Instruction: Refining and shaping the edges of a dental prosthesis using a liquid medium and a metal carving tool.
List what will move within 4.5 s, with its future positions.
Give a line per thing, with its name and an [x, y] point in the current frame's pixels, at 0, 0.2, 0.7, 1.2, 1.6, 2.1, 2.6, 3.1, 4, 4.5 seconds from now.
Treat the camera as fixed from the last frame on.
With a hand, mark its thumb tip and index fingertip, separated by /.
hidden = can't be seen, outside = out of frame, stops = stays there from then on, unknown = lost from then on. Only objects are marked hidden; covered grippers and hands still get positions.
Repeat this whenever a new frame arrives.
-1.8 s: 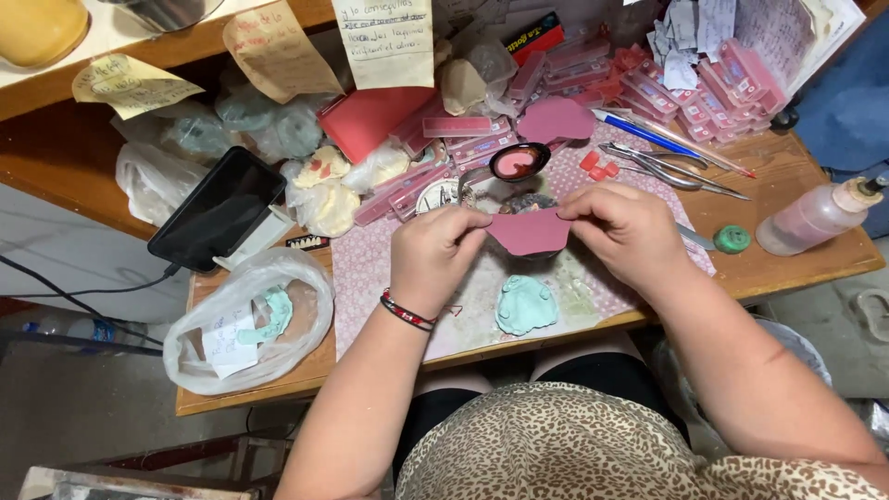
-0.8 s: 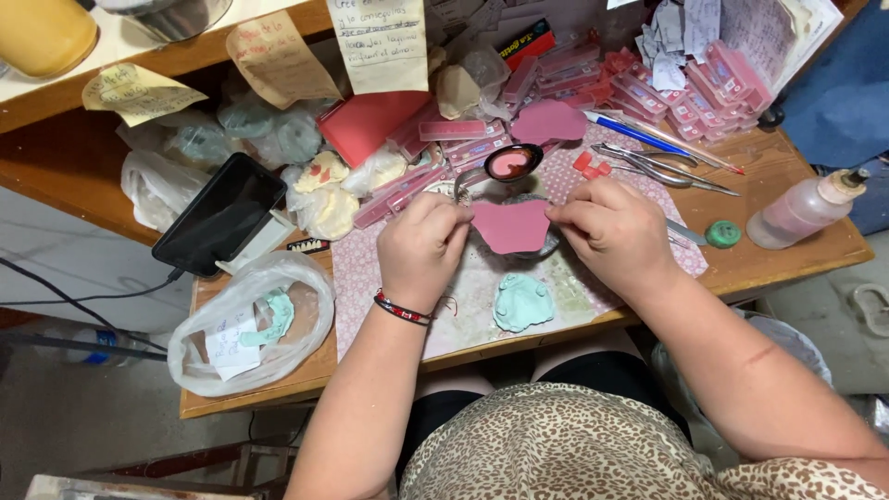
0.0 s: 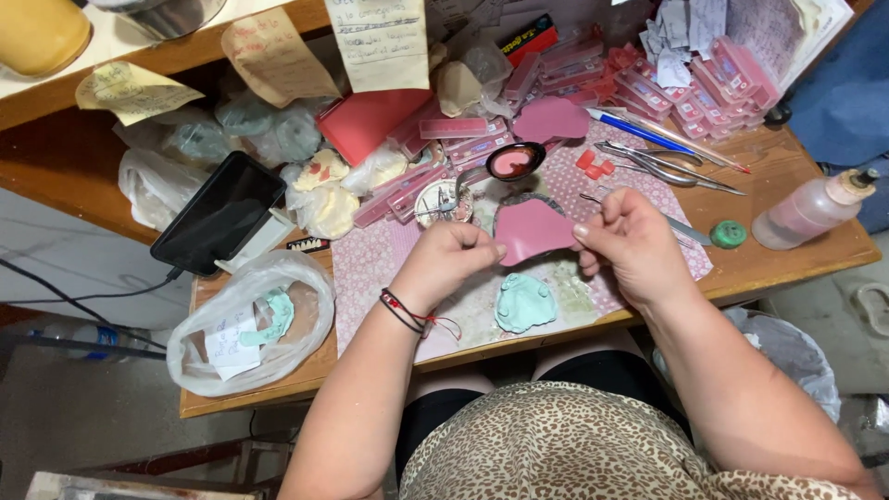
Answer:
pink wax sheet: [533, 231] [535, 228] [542, 232] [525, 221] [532, 221] [544, 220] [510, 227] [529, 268] [548, 219] [533, 214]
left hand: [500, 252]/[499, 260] [500, 246]/[503, 254] [506, 253]/[507, 264] [487, 239]/[488, 244] [489, 225]/[497, 221] [505, 222]/[502, 224] [463, 220]/[470, 219] [519, 279]/[514, 225] [508, 238]/[507, 238] [491, 225]/[478, 236]
right hand: [575, 231]/[604, 218] [575, 229]/[607, 216] [583, 230]/[619, 221] [567, 239]/[585, 212] [576, 206]/[571, 205] [592, 203]/[590, 207] [555, 219]/[553, 221] [529, 241]/[541, 210] [592, 211]/[589, 210] [575, 218]/[574, 220]

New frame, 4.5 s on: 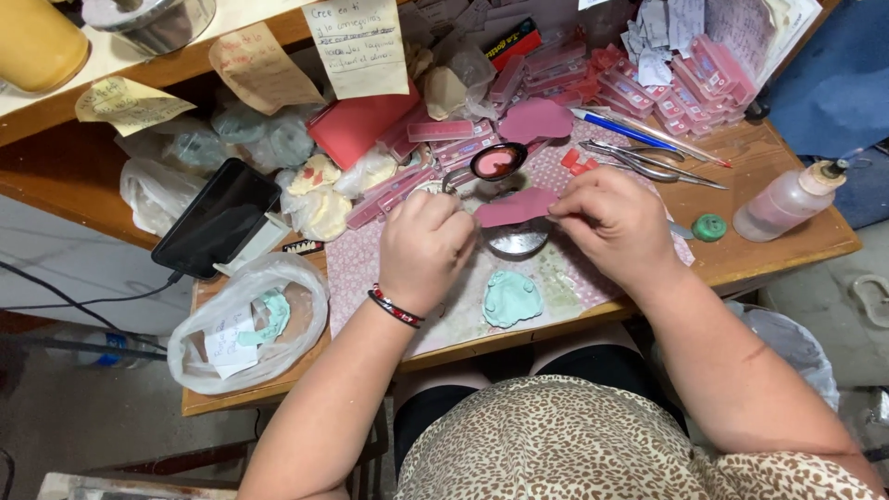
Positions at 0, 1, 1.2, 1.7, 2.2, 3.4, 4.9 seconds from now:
pink wax sheet: [514, 208] [489, 235] [499, 227] [515, 239] [521, 284] [510, 284] [535, 306]
left hand: [473, 220]/[461, 231] [499, 285]/[481, 236] [481, 262]/[468, 227] [489, 262]/[470, 221] [498, 308]/[486, 303] [493, 305]/[483, 317] [508, 317]/[502, 280]
right hand: [555, 211]/[554, 213] [533, 229]/[559, 206] [534, 231]/[562, 214] [553, 242]/[574, 226] [554, 295]/[560, 285] [540, 295]/[547, 292] [526, 321]/[520, 271]

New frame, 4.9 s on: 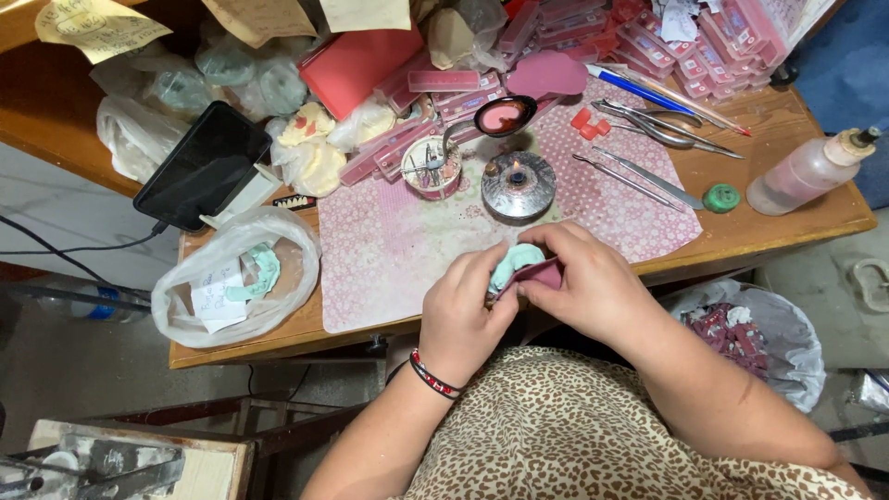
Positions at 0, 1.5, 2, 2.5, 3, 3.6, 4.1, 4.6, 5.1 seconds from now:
pink wax sheet: [538, 275] [546, 306] [535, 305] [524, 292] [542, 272] [529, 277] [529, 279] [521, 288] [536, 292]
mint green dental cast: [514, 265] [531, 276] [512, 282] [498, 292] [545, 312] [536, 317] [534, 320] [541, 319] [501, 295]
left hand: [508, 284]/[505, 246] [518, 286]/[522, 258] [517, 281]/[514, 262] [502, 276]/[496, 253] [545, 378]/[536, 284] [519, 310]/[524, 298] [513, 306]/[525, 302] [528, 326]/[524, 301] [528, 334]/[533, 314]
right hand: [527, 290]/[524, 238] [536, 283]/[532, 259] [538, 287]/[526, 265] [540, 339]/[529, 288] [555, 305]/[547, 282] [557, 320]/[549, 291] [550, 321]/[545, 290] [548, 317]/[542, 287] [561, 324]/[544, 293]

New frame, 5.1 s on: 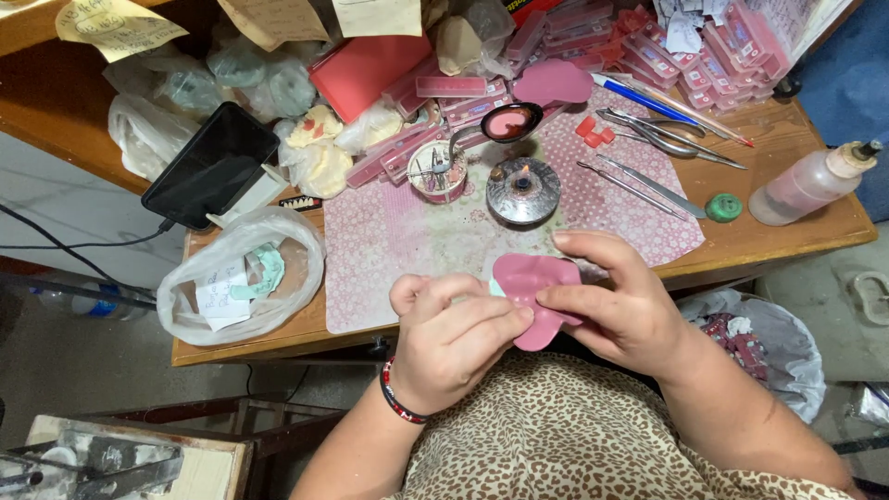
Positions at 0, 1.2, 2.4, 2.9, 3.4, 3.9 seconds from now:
pink wax sheet: [535, 294] [533, 315] [534, 314] [500, 305] [493, 265] [492, 248]
mint green dental cast: [500, 290] [526, 294] [510, 286] [476, 272] [455, 254] [460, 258]
plastic squeeze bottle with nozzle: [810, 185] [810, 185] [810, 185] [810, 185] [803, 198] [582, 293]
left hand: [526, 335]/[531, 316] [515, 303]/[516, 274] [525, 313]/[512, 260] [492, 292]/[489, 271] [480, 260]/[475, 228] [439, 234]/[459, 204]
right hand: [559, 327]/[542, 296] [538, 311]/[542, 268] [532, 296]/[525, 269] [752, 241]/[799, 232] [765, 211]/[839, 190] [571, 329]/[593, 266]

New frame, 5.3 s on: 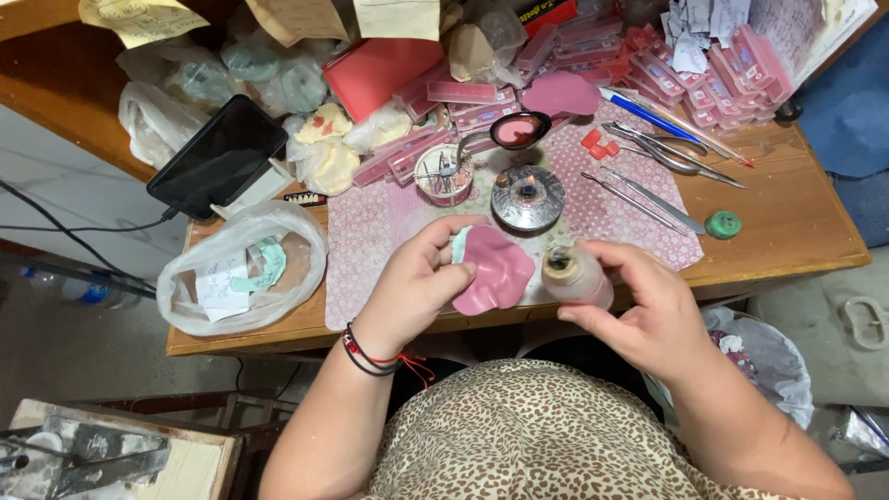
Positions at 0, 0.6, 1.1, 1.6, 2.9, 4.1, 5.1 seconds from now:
pink wax sheet: [493, 269] [503, 274] [485, 286] [458, 313] [467, 287] [473, 283] [436, 287]
mint green dental cast: [461, 246] [480, 249] [465, 258] [480, 284] [458, 256] [466, 251] [466, 272]
plastic squeeze bottle with nozzle: [576, 279] [575, 279] [814, 201] [785, 202] stops
flat-handled metal scalpel: [657, 201] [657, 201] [657, 201] [657, 201] [588, 257] [542, 293] [593, 263]
left hand: [468, 270]/[481, 221] [486, 273]/[501, 228] [482, 276]/[494, 255] [470, 286]/[491, 263] [455, 266]/[461, 256] [464, 263]/[459, 258] [456, 268]/[488, 255]
right hand: [562, 306]/[581, 246] [558, 302]/[575, 251] [778, 215]/[848, 188] [719, 208]/[721, 209] [591, 255]/[586, 221] [505, 281]/[509, 285] [552, 256]/[566, 256]

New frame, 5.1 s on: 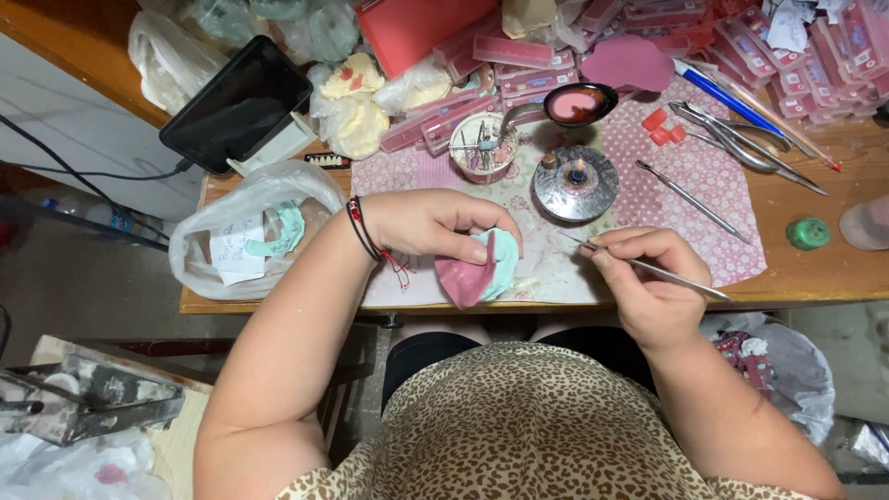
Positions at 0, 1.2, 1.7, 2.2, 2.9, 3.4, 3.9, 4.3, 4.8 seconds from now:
pink wax sheet: [465, 275] [488, 274] [483, 273] [503, 270] [539, 301] [541, 325] [541, 316] [552, 304] [529, 287]
mint green dental cast: [500, 262] [489, 237] [483, 238] [487, 235] [536, 284] [527, 294] [522, 278] [524, 268] [513, 252]
plastic squeeze bottle with nozzle: [868, 224] [868, 224] [868, 224] [868, 224] [868, 224] [868, 224] [868, 224] [868, 224] outside
flat-handled metal scalpel: [646, 267] [573, 305] [574, 304] [627, 280] [608, 278] [654, 289] [637, 270] [687, 298] outside
left hand: [489, 257]/[526, 245] [486, 266]/[497, 239] [482, 266]/[498, 242] [501, 257]/[508, 221] [527, 288]/[547, 266] [531, 300]/[543, 271] [532, 297]/[529, 257] [537, 290]/[526, 234] [532, 269]/[519, 255]
right hand: [598, 253]/[614, 255] [525, 289]/[536, 300] [527, 290]/[538, 300] [554, 263]/[575, 234] [539, 303]/[558, 263] [543, 309]/[579, 276] [547, 283]/[576, 259] [611, 254]/[642, 263] outside

